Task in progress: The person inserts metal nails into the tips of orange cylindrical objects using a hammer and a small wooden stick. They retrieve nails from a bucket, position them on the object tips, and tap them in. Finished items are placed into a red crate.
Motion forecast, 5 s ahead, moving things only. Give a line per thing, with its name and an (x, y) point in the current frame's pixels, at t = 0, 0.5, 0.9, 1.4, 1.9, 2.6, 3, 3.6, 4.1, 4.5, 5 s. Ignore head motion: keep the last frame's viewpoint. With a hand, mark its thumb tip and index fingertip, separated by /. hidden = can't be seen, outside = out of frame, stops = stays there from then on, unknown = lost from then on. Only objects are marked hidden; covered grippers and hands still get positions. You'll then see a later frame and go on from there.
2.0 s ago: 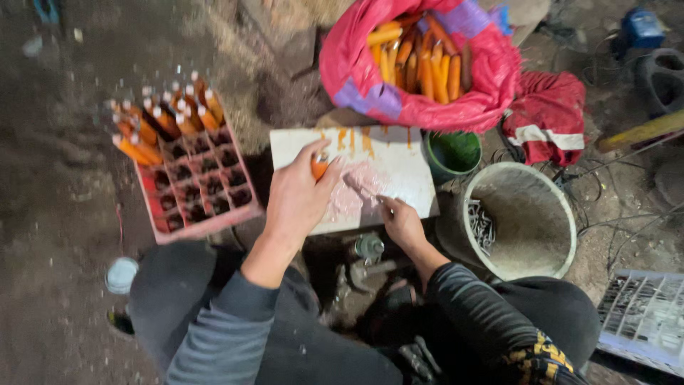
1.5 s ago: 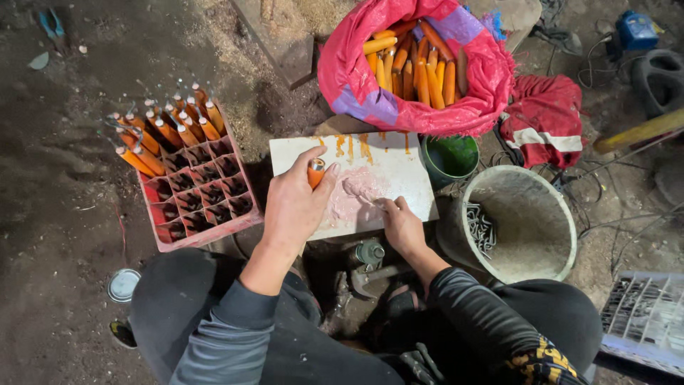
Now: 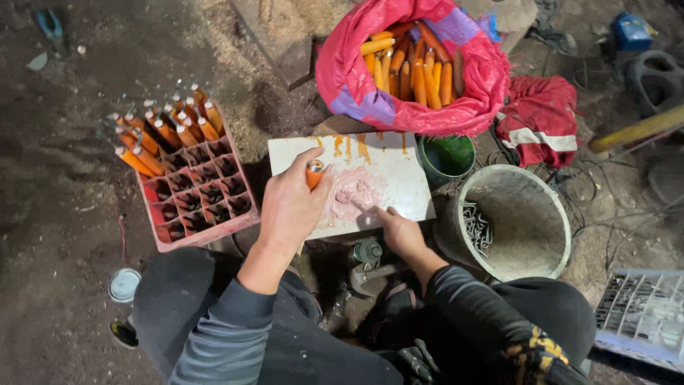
small wooden mixing stick: (368, 209) (376, 213) (375, 213) (377, 218) (372, 217) (385, 202) (369, 205) (371, 206) (370, 208) (374, 209) (380, 212)
right hand: (384, 225)/(373, 207) (382, 216)/(384, 215) (386, 223)/(381, 215) (383, 225)/(381, 211) (382, 226)/(374, 211) (399, 218)/(392, 204) (386, 226)/(380, 208) (382, 217)/(373, 204) (388, 225)/(373, 205) stops

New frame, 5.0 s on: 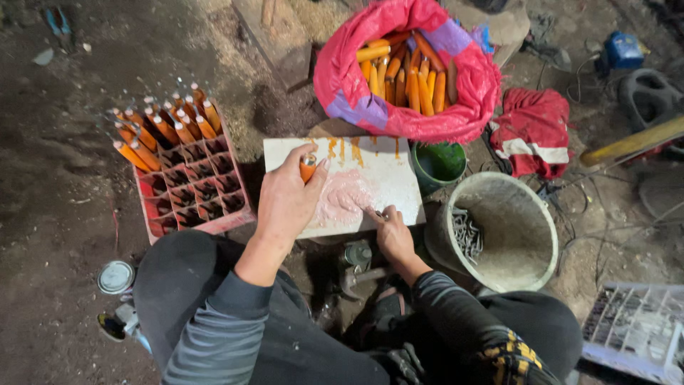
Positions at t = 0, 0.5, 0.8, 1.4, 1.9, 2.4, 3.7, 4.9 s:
orange wooden handle with metal ferrule: (307, 170) (306, 173) (306, 174) (312, 172) (311, 170) (317, 172) (320, 175) (320, 177)
small wooden mixing stick: (373, 214) (367, 191) (374, 185) (380, 211) (349, 220) (361, 215) (360, 212) (372, 220)
left hand: (325, 165)/(312, 146) (324, 167)/(311, 150) (324, 169)/(310, 149) (329, 167)/(316, 149) (329, 165)/(316, 147) (334, 168)/(322, 150) (338, 172)/(328, 152) (341, 172)/(327, 154)
right hand: (382, 226)/(369, 209) (375, 207)/(372, 193) (382, 199)/(379, 192) (392, 222)/(388, 217) (358, 229)/(357, 222) (373, 225)/(367, 215) (364, 222)/(365, 217) (378, 223)/(382, 227)

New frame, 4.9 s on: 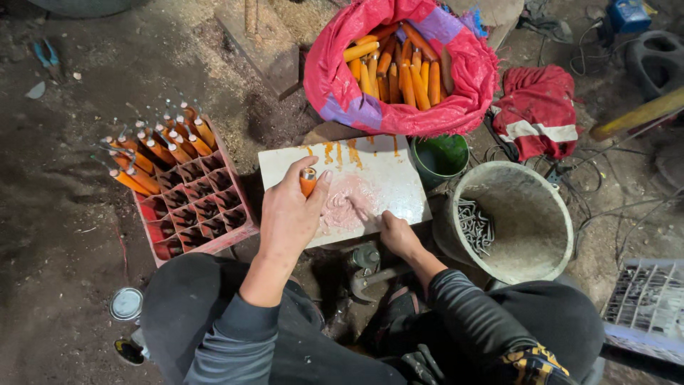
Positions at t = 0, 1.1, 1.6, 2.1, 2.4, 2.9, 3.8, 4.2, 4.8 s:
orange wooden handle with metal ferrule: (308, 184) (306, 182) (307, 183) (308, 182) (303, 188) (305, 188) (300, 177) (290, 178) (290, 171)
bent metal nail: hidden hidden hidden hidden hidden hidden (476, 178) (367, 212) (362, 217)
left hand: (328, 177)/(313, 160) (325, 174)/(312, 159) (326, 176)/(312, 160) (327, 174)/(314, 160) (324, 180)/(305, 168) (318, 188)/(303, 176) (313, 178)/(295, 163) (301, 179)/(283, 165) (300, 172)/(284, 163)
right hand: (378, 219)/(383, 223) (379, 232)/(379, 224) (379, 221)/(380, 215) (381, 229)/(369, 216) (386, 221)/(380, 207) (450, 226)/(464, 228) (483, 187)/(482, 186) (369, 217)/(368, 216) (365, 232)/(368, 227)

